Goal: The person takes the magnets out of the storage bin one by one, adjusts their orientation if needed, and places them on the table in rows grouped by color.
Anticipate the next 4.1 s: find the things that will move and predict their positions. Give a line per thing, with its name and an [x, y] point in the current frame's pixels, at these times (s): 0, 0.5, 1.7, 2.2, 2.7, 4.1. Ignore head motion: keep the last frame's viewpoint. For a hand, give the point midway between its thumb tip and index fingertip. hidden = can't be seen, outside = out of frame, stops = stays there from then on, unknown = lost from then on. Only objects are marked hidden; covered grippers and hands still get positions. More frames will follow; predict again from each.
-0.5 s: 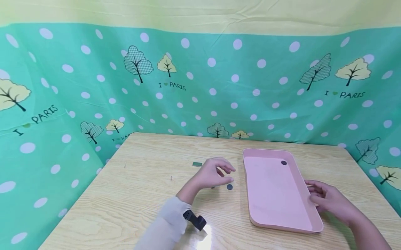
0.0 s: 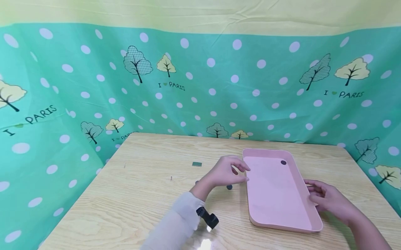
round dark gray magnet: [283, 162] [283, 162] [283, 162] hidden hidden [284, 173]
left hand: [247, 176] [260, 177] [282, 170] [285, 170] [286, 173] [282, 173]

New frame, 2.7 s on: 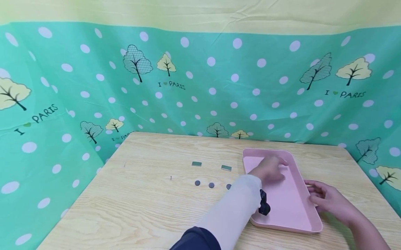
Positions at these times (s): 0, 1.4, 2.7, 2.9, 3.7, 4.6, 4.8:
round dark gray magnet: hidden [284, 173] [286, 176] [286, 172] [289, 168] [274, 169] [269, 170]
left hand: [286, 173] [282, 174] [287, 179] [286, 175] [289, 171] [275, 171] [269, 172]

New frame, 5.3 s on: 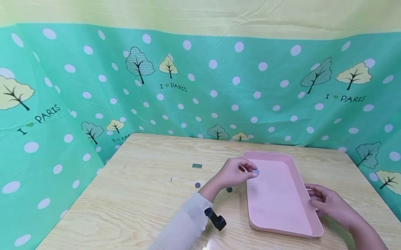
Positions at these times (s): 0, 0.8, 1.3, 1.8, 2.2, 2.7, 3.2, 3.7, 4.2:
round dark gray magnet: [256, 172] [230, 171] [214, 170] [199, 171] [186, 174] [184, 179] [184, 184] stops
left hand: [256, 174] [229, 172] [213, 172] [197, 173] [185, 176] [182, 181] [182, 185] [183, 185] [180, 182]

